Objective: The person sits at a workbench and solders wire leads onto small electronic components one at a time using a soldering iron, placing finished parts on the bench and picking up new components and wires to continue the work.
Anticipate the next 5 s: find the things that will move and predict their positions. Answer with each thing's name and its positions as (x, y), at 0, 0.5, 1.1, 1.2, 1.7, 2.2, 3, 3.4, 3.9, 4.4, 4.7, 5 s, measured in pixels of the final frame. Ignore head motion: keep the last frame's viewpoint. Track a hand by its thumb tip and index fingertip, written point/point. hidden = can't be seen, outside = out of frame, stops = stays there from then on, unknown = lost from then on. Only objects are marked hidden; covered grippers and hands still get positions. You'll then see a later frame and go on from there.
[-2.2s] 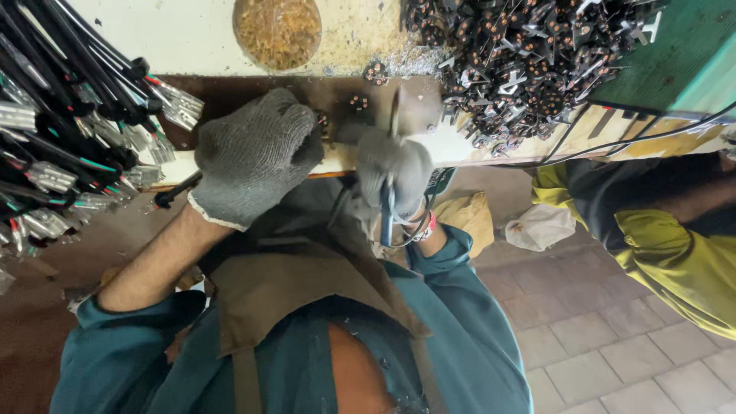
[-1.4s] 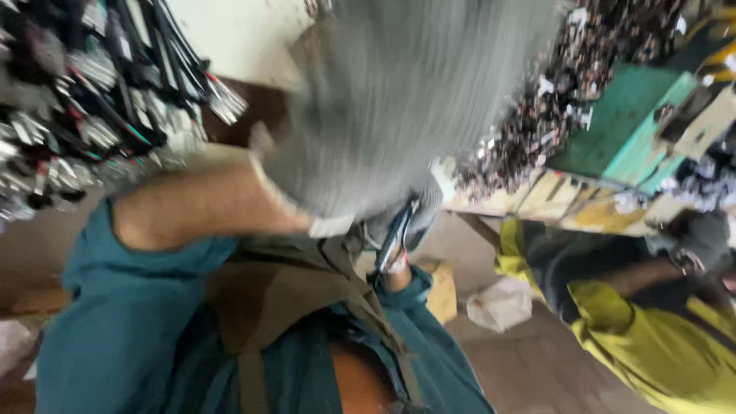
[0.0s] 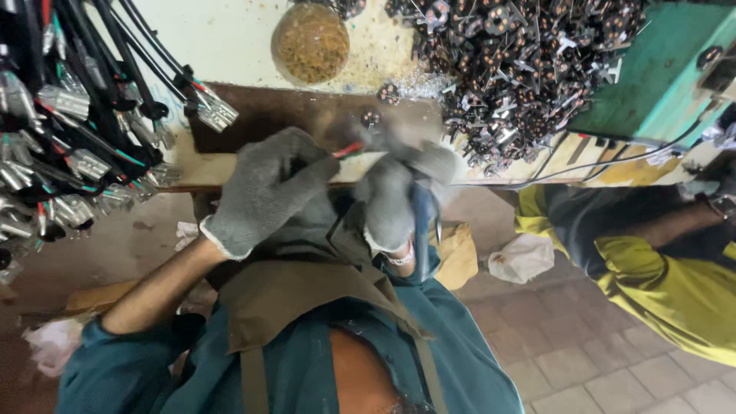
blue-handled soldering iron: (421, 205) (399, 182) (403, 194) (388, 194) (404, 188) (394, 183) (378, 174) (380, 173) (410, 197) (384, 207) stops
black cable with red and green leads: (305, 163) (311, 165) (305, 175) (299, 161) (310, 172) (252, 90) (262, 108) (264, 108) (211, 188) (211, 188) (217, 184) (217, 184)
small round black component with copper contacts: (370, 118) (370, 118) (370, 118) (370, 118) (370, 118) (359, 128) (344, 127) stops
left hand: (327, 171)/(322, 164) (328, 171)/(324, 158) (330, 174)/(324, 160) (320, 167)/(319, 155) (337, 174)/(331, 165) (283, 82)/(266, 78) (277, 103)/(263, 99) (279, 107)/(266, 106) (328, 147)/(324, 140) (329, 157)/(325, 135) (336, 153)/(332, 136) (337, 158)/(333, 138)
right hand: (365, 158)/(365, 157) (343, 170)/(368, 156) (341, 166)/(345, 157) (337, 171)/(356, 151) (355, 159)/(376, 155) (354, 152)/(384, 149) (338, 143)/(368, 132) (340, 142)/(367, 131) (375, 163)/(380, 151) (370, 193)/(373, 180) (365, 193)/(370, 176) (368, 200)/(373, 182)

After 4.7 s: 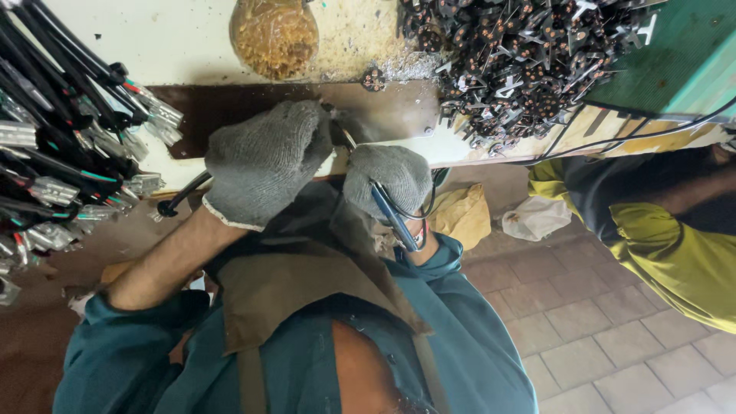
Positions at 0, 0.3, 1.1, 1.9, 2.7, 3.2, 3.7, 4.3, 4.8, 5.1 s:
blue-handled soldering iron: (377, 187) (379, 190) (386, 185) (380, 183) (412, 162) (422, 193) (409, 169) (400, 183) (377, 189) (371, 200)
black cable with red and green leads: (197, 184) (198, 183) (198, 181) (199, 178) (198, 175) (198, 180) (200, 181) (268, 125) (283, 147) (290, 151)
small round black component with copper contacts: (328, 112) (328, 112) (328, 112) (328, 112) (327, 110) (332, 126) (334, 127) (309, 116) (313, 114) (314, 138)
left hand: (324, 139)/(317, 120) (326, 143)/(319, 122) (324, 143)/(314, 130) (323, 145)/(317, 114) (328, 137)/(320, 119) (325, 146)/(318, 134) (327, 154)/(318, 135) (300, 125)/(297, 121) (306, 151)/(289, 120) (308, 158)/(304, 139)
right hand: (361, 174)/(365, 156) (366, 180)/(370, 160) (369, 174)/(369, 154) (353, 169)/(359, 151) (388, 150)/(392, 131) (375, 149)/(390, 130) (386, 137)/(406, 130) (349, 161)/(369, 132) (332, 163)/(331, 153) (331, 173)/(336, 139)

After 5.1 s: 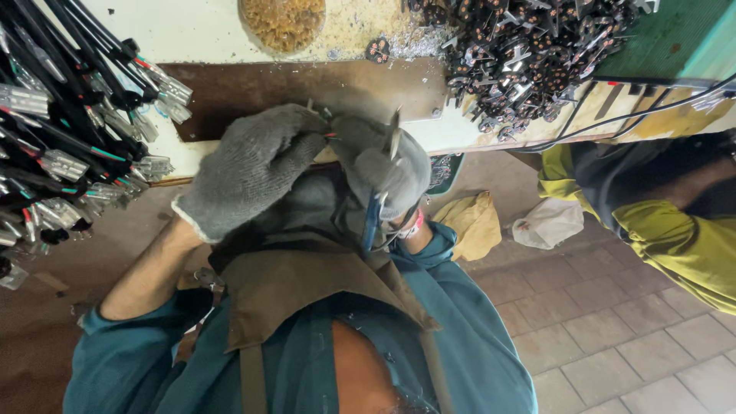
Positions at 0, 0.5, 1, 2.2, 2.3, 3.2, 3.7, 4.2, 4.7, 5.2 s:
blue-handled soldering iron: (381, 187) (397, 156) (404, 153) (414, 159) (408, 159) (386, 150) (384, 147) (387, 147) (383, 186) (371, 196)
black cable with red and green leads: (299, 138) (303, 135) (313, 132) (212, 37) (214, 15) (321, 126) (206, 178) (339, 110) (197, 185) (206, 185)
small round black component with copper contacts: (323, 114) (327, 105) (326, 88) hidden hidden (338, 99) stops
left hand: (317, 143)/(313, 124) (327, 146)/(324, 134) (326, 134)/(322, 122) (232, 43)/(224, 41) (225, 13)/(218, 15) (323, 123)/(325, 107) (332, 124)/(331, 99) (331, 119)/(323, 101) (332, 115)/(325, 99) (335, 145)/(337, 119)
right hand: (340, 161)/(345, 125) (346, 135)/(373, 123) (358, 134)/(374, 126) (373, 125)/(407, 121) (366, 126)/(400, 118) (344, 123)/(364, 108) (338, 132)/(369, 107) (348, 131)/(377, 109) (365, 183)/(370, 159) (366, 190)/(361, 180)

